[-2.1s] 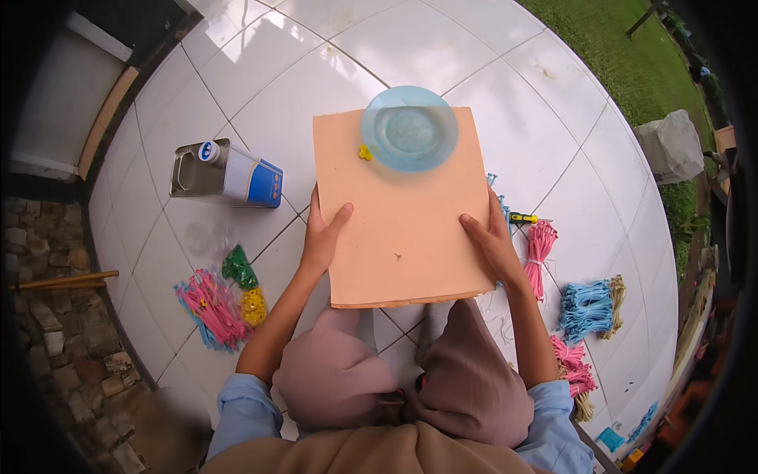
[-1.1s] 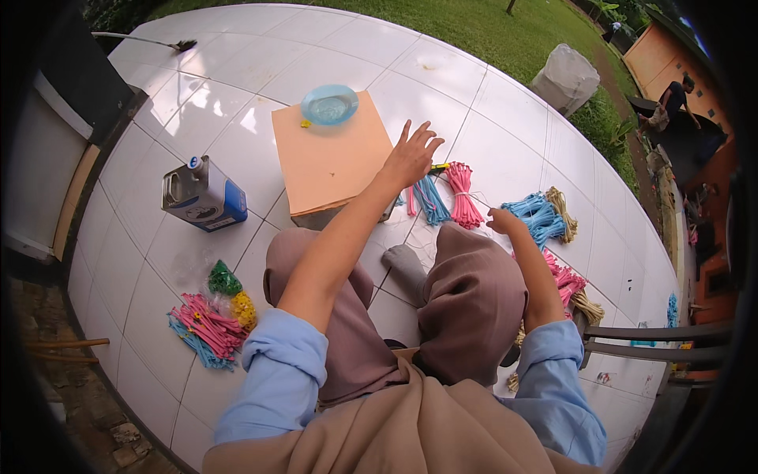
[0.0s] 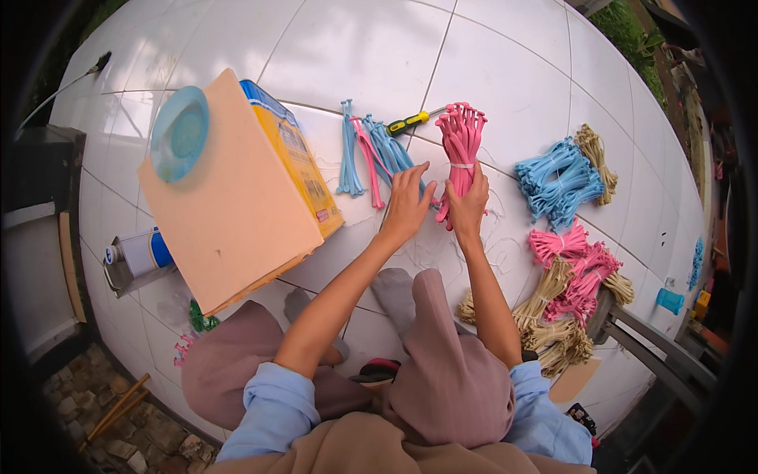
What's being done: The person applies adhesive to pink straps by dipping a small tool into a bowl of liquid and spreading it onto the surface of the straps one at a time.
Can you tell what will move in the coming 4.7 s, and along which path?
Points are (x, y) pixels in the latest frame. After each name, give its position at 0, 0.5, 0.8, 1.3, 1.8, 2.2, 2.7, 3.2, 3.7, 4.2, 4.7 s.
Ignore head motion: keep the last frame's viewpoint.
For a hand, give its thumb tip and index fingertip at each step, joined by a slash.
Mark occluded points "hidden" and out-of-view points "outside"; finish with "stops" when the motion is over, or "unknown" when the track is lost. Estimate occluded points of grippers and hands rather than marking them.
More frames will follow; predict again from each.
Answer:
bundle of pink straps: (461, 164) (413, 223) (362, 292) (257, 279) (197, 273) (179, 257) (168, 247) (180, 261) (209, 224) (216, 223) (207, 242)
thin white tie string: (461, 166) (421, 199) (407, 225) (306, 243) (254, 270) (244, 320) (176, 315) (181, 282) (220, 231) (224, 238) (260, 280)
left hand: (433, 186)/(425, 163) (432, 200)/(422, 161) (376, 253)/(390, 181) (287, 219)/(314, 154) (187, 235)/(241, 147) (179, 227)/(233, 150) (156, 213)/(212, 141) (123, 190)/(231, 195) (148, 185)/(258, 131) (158, 185)/(257, 123) (184, 204)/(248, 123)
right hand: (445, 183)/(473, 160) (441, 202)/(446, 189) (473, 177)/(471, 155) (311, 253)/(360, 205) (255, 252)/(277, 219) (237, 259)/(246, 261) (194, 277)/(218, 293) (325, 134)/(298, 235) (256, 223)/(266, 199) (265, 231)/(264, 201) (263, 237)/(284, 201)

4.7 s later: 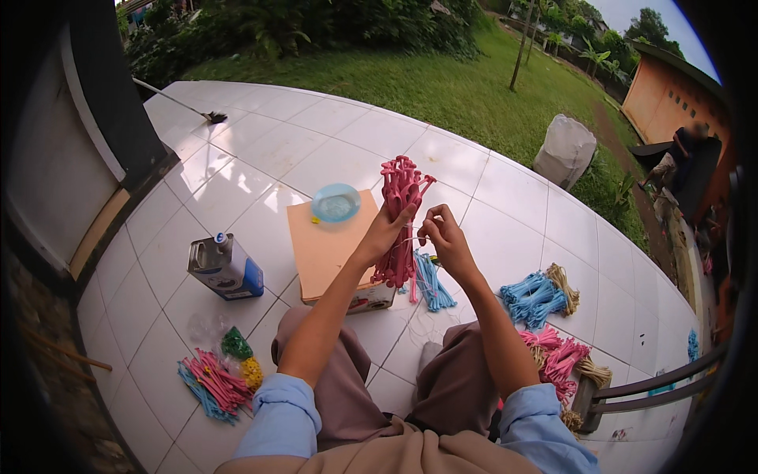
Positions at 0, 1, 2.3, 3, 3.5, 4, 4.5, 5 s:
bundle of pink straps: (399, 220) (405, 229) (431, 232) (422, 241) (415, 236) (399, 227) (394, 235) (431, 271)
thin white tie string: (411, 238) (411, 226) (482, 225) (426, 239) (419, 235) (428, 221) (494, 230) hidden
left hand: (411, 202)/(409, 203) (415, 217)/(419, 213) (435, 226)/(433, 225) (418, 214)/(441, 230) (412, 211)/(430, 223) (405, 205)/(409, 214) (401, 210)/(401, 220) (438, 249)/(439, 255)
right hand: (422, 222)/(425, 220) (436, 201)/(435, 218) (550, 218)/(538, 226) (435, 241)/(442, 233) (432, 235)/(432, 229) (454, 216)/(459, 231) (471, 248)/(472, 256) (445, 251)/(439, 260)

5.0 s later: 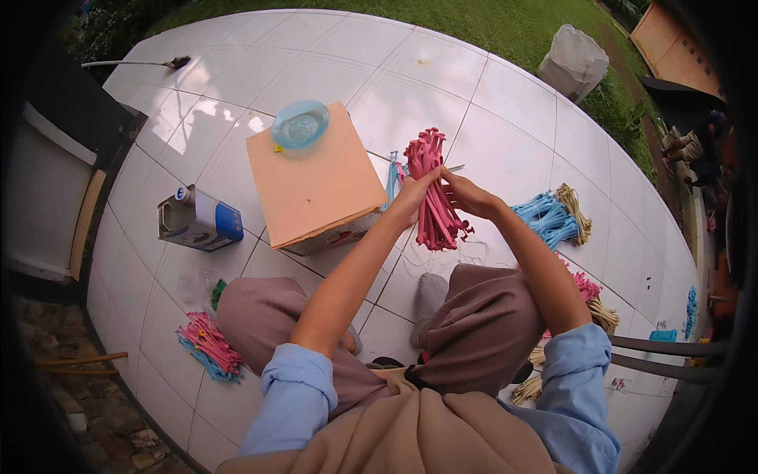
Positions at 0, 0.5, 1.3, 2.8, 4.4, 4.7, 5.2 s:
bundle of pink straps: (432, 192) (422, 220) (425, 185) (414, 192) stops
ribbed peach foam sheet: hidden hidden hidden (427, 465) (395, 394) (391, 395) (395, 390)
stack of black sandal soles: hidden hidden hidden (539, 418) (480, 396) (469, 393) (457, 391)
left hand: (439, 168)/(441, 174) (419, 207)/(409, 205) (447, 212)/(425, 191) (388, 403)/(397, 382) (367, 406)/(351, 404) (363, 408)/(350, 406) (357, 400)/(354, 395)
right hand: (449, 170)/(441, 179) (426, 217)/(431, 210) (445, 203)/(444, 196) unknown

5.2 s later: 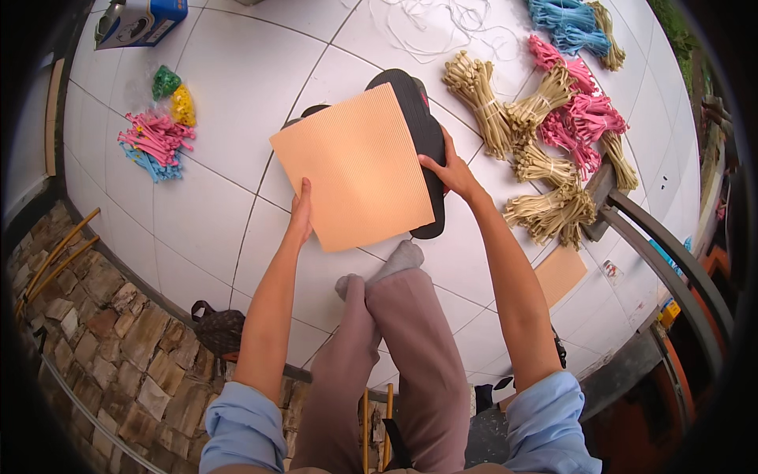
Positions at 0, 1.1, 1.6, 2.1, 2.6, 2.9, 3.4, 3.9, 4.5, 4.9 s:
ribbed peach foam sheet: (354, 168) (342, 115) (348, 112) (339, 126) (339, 116) (337, 122) (344, 116) (349, 125) (355, 106) (355, 106)
stack of black sandal soles: (422, 145) (370, 111) (383, 40) (400, 102) (376, 33) stops
left hand: (304, 179)/(308, 179) (320, 134)/(317, 132) (336, 43)/(307, 14) (381, 40)/(381, 37) (279, 87)/(243, 80) (310, 141)/(285, 135) (316, 136)/(310, 133) (324, 144)/(303, 135) (309, 264)/(272, 237) (265, 385)/(265, 369)
right hand: (420, 156)/(442, 128) (393, 114)/(401, 108) (443, 205)/(421, 202) (425, 177)/(403, 161) (444, 122)/(452, 119) (391, 118)/(414, 103) (381, 97)/(394, 92) (388, 104)/(413, 81) (453, 224)/(471, 208) (504, 350)/(511, 334)

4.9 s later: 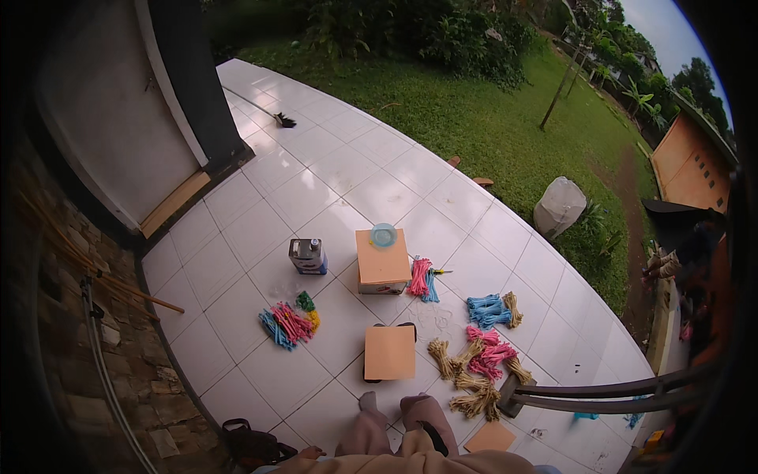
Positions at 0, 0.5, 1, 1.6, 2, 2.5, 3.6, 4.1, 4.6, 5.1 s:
left hand: (327, 451)/(321, 450) (374, 320)/(371, 314) (378, 345)/(371, 345) (410, 295)/(410, 294) (355, 252)/(353, 248) (364, 255)/(355, 249) (361, 258)/(346, 260) (311, 250)/(304, 247) (309, 253)/(300, 245) (309, 252)/(299, 243)
right hand: (449, 440)/(453, 438) (454, 391)/(456, 387) (477, 312)/(475, 312) (438, 298)/(436, 299) (410, 259)/(409, 257) (402, 247)/(404, 241) (382, 248)/(399, 234) (347, 244)/(344, 237) (302, 250)/(303, 243) (310, 251)/(304, 245)

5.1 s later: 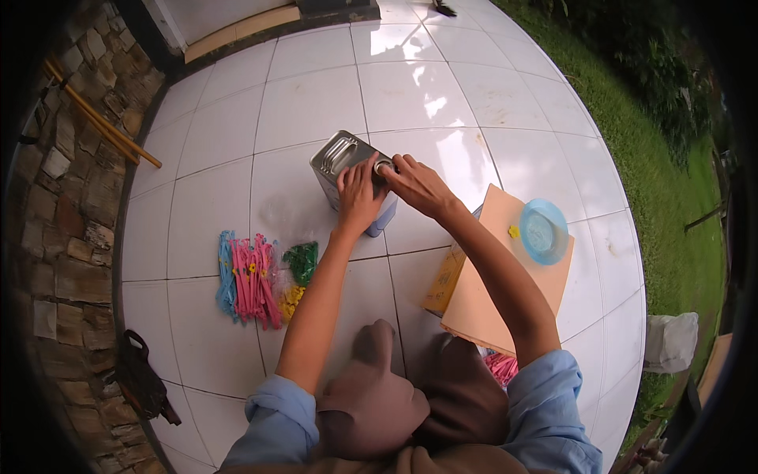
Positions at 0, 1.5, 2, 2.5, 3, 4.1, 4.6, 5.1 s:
blue and white metal glue can: (353, 181) (370, 183) (441, 160) (572, 271) (562, 216) (488, 162) (499, 169) (501, 170)
small blue and white can cap: (386, 168) (506, 278) hidden hidden hidden hidden hidden hidden
left hand: (386, 186)/(376, 153) (348, 165)/(335, 153) (373, 75)/(321, 50) (406, 169)/(341, 119) (431, 200)/(476, 189) (402, 100)/(402, 96) (438, 91)/(429, 92) (449, 96)/(438, 94)
right hand: (390, 185)/(386, 165) (370, 219)/(408, 169) (423, 231)/(560, 145) (574, 278)/(656, 239) (632, 255)/(661, 246) (516, 243)/(526, 231) (520, 250)/(521, 243) (523, 245)/(525, 240)

